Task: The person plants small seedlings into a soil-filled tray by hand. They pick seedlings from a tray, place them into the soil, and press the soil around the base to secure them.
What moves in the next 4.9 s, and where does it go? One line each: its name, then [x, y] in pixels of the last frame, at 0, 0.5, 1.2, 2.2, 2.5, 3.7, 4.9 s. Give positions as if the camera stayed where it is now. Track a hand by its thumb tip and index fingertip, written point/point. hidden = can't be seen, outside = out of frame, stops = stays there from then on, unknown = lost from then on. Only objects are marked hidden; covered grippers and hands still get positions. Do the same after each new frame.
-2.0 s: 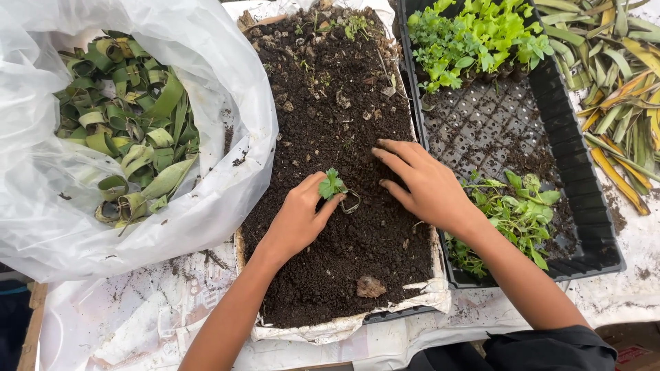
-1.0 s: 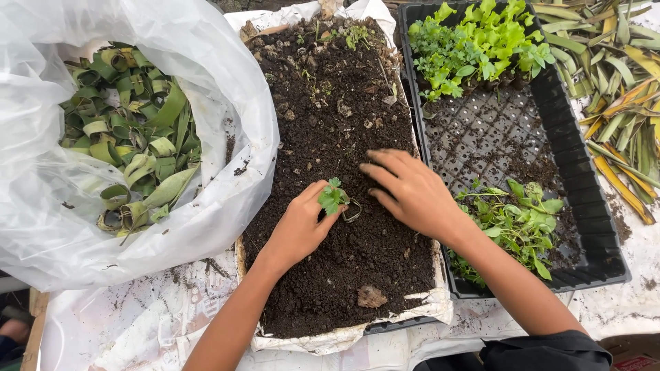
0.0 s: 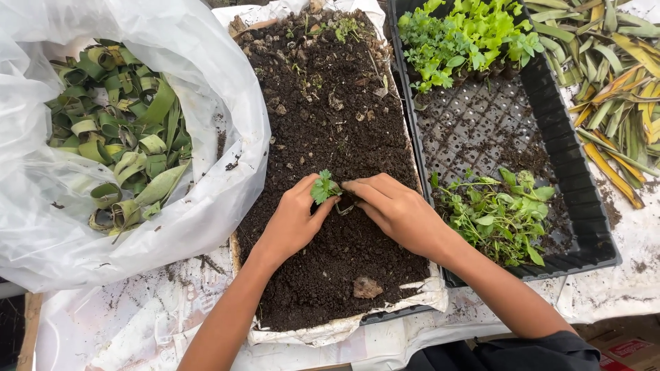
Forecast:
right hand: [362, 204]/[349, 188] [360, 217]/[346, 197] [352, 229]/[342, 207] [353, 226]/[345, 201] [350, 226]/[344, 201] [359, 216]/[346, 205] [369, 205]/[363, 200]

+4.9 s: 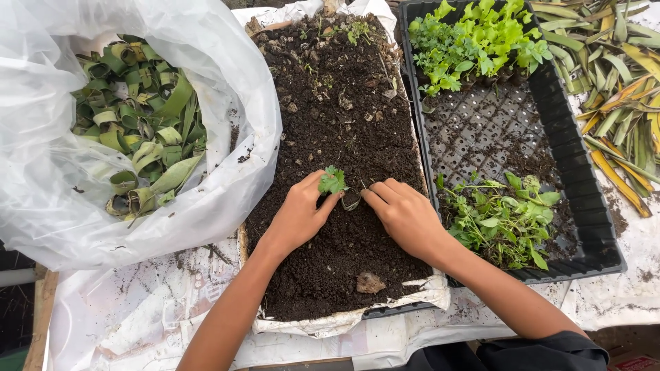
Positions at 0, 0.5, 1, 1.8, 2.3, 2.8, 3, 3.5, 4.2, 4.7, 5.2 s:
right hand: [376, 202]/[370, 197] [365, 192]/[355, 187] [368, 212]/[357, 193] [361, 219]/[354, 195] [360, 217]/[353, 195] [357, 223]/[352, 202] [356, 222]/[352, 203] [361, 223]/[355, 200] [375, 179]/[367, 170] [377, 177]/[368, 169] [367, 198]/[355, 179]

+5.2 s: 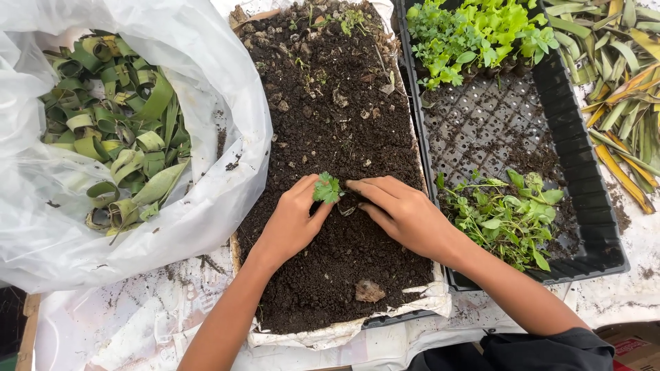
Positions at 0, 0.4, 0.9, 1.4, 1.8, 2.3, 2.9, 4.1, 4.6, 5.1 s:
small seedling with serrated leaves: [328, 189] [328, 191] [327, 190] [328, 194] [327, 194] [329, 195] [328, 189] [339, 195] [425, 136] [446, 75]
rolled leaf ring pot: [346, 204] [346, 204] [346, 204] [346, 204] [346, 204] [346, 204] [346, 204] [351, 207] [419, 166] [457, 99]
left hand: [331, 194]/[339, 192] [331, 195]/[338, 195] [331, 195]/[340, 196] [336, 197]/[342, 193] [331, 200]/[337, 198] [332, 198]/[338, 198] [326, 201]/[336, 187] [331, 208]/[339, 179] [379, 174]/[390, 161] [442, 123]/[451, 108]
right hand: [364, 205]/[351, 186] [354, 234]/[349, 200] [353, 228]/[346, 200] [366, 233]/[357, 203] [357, 232]/[347, 204] [355, 229]/[346, 201] [351, 222]/[346, 199] [359, 213]/[355, 198] [428, 178]/[432, 152] [465, 105]/[472, 87]

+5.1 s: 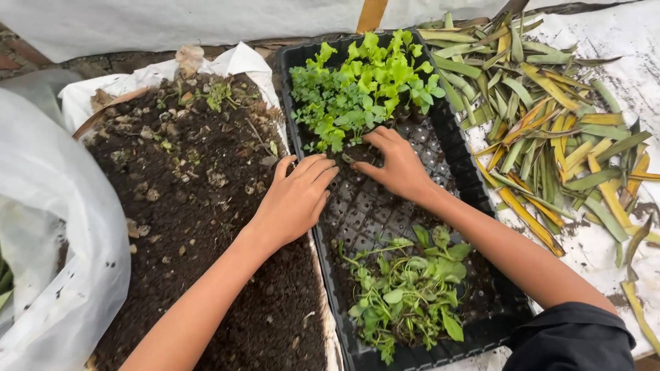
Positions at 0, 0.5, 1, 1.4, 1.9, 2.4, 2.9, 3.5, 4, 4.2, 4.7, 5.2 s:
rolled leaf ring pot: [351, 158] [343, 155] [341, 155] [341, 156] [340, 157] [331, 160] [323, 162] stops
rolled leaf ring pot: hidden hidden hidden hidden hidden hidden hidden hidden outside outside outside [180, 293]
left hand: [325, 193]/[335, 175] [327, 184]/[335, 168] [327, 183]/[334, 167] [326, 183]/[334, 169] [327, 183]/[334, 171] [320, 203]/[327, 184] [152, 329]/[158, 310] outside outside outside outside [160, 319]/[149, 314]
right hand: [358, 164]/[363, 144] [345, 158]/[351, 138] [346, 156]/[353, 138] [346, 156]/[352, 138] [345, 155]/[350, 139] [350, 199]/[353, 189] [215, 291]/[217, 294] outside outside outside outside [176, 300]/[180, 277]

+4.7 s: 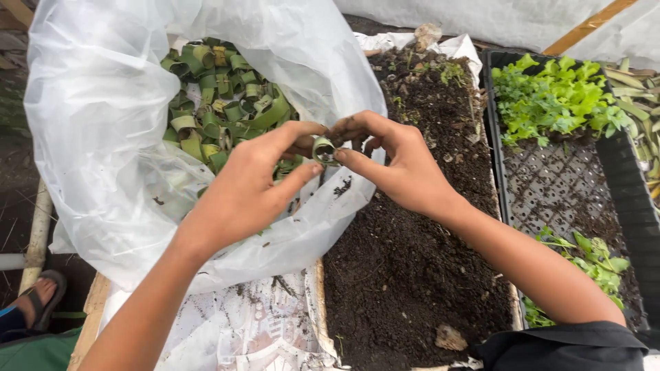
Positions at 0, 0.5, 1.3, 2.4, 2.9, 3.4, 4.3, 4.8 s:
rolled leaf ring pot: [325, 150] [453, 215] [453, 237] [450, 239] [460, 238] [453, 239] stops
thin seedling with two leaf sprigs: hidden hidden hidden hidden hidden hidden [579, 238] [598, 219]
left hand: [317, 165]/[325, 134] [458, 230]/[475, 219] [456, 240]/[453, 243] [458, 246]/[450, 248] [478, 247]/[479, 234] [554, 245]/[564, 234] [560, 233]/[559, 231] [601, 255]/[596, 244]
right hand: [338, 154]/[331, 133] [479, 217]/[466, 202] [483, 248]/[480, 239] [473, 247]/[479, 248] [504, 258]/[504, 251] [591, 245]/[591, 237] [596, 243]/[595, 239] [630, 235]/[630, 230]

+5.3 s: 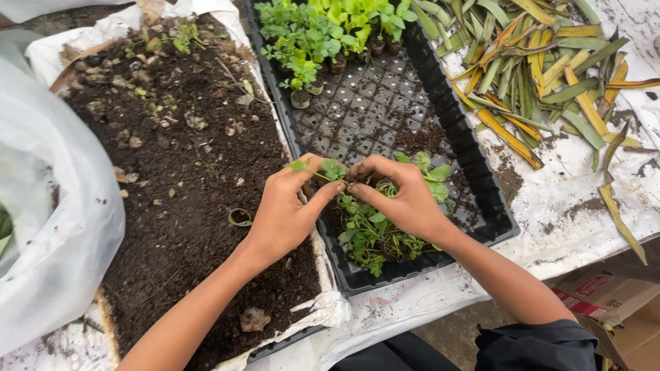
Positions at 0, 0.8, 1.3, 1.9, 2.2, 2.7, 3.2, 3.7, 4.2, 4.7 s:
thin seedling with two leaf sprigs: [324, 171] [177, 210] [186, 213] [197, 216] [199, 212] [204, 206] [211, 203] [211, 207] [208, 209] [207, 212]
left hand: [338, 178]/[341, 168] [194, 210]/[197, 206] [202, 217]/[205, 217] [208, 215]/[213, 214] [214, 214]/[215, 211] [215, 211]/[219, 209] [215, 209]/[221, 210] [216, 214]/[220, 213] [215, 218]/[219, 217] [212, 222]/[217, 219]
right hand: [354, 186]/[349, 178] [245, 222]/[231, 192] [246, 217]/[238, 191] [254, 213]/[241, 201] [254, 215]/[242, 199] [261, 206]/[250, 201] [240, 216]/[228, 209] [242, 220]/[222, 203] [248, 226]/[233, 208] [240, 244]/[228, 227]

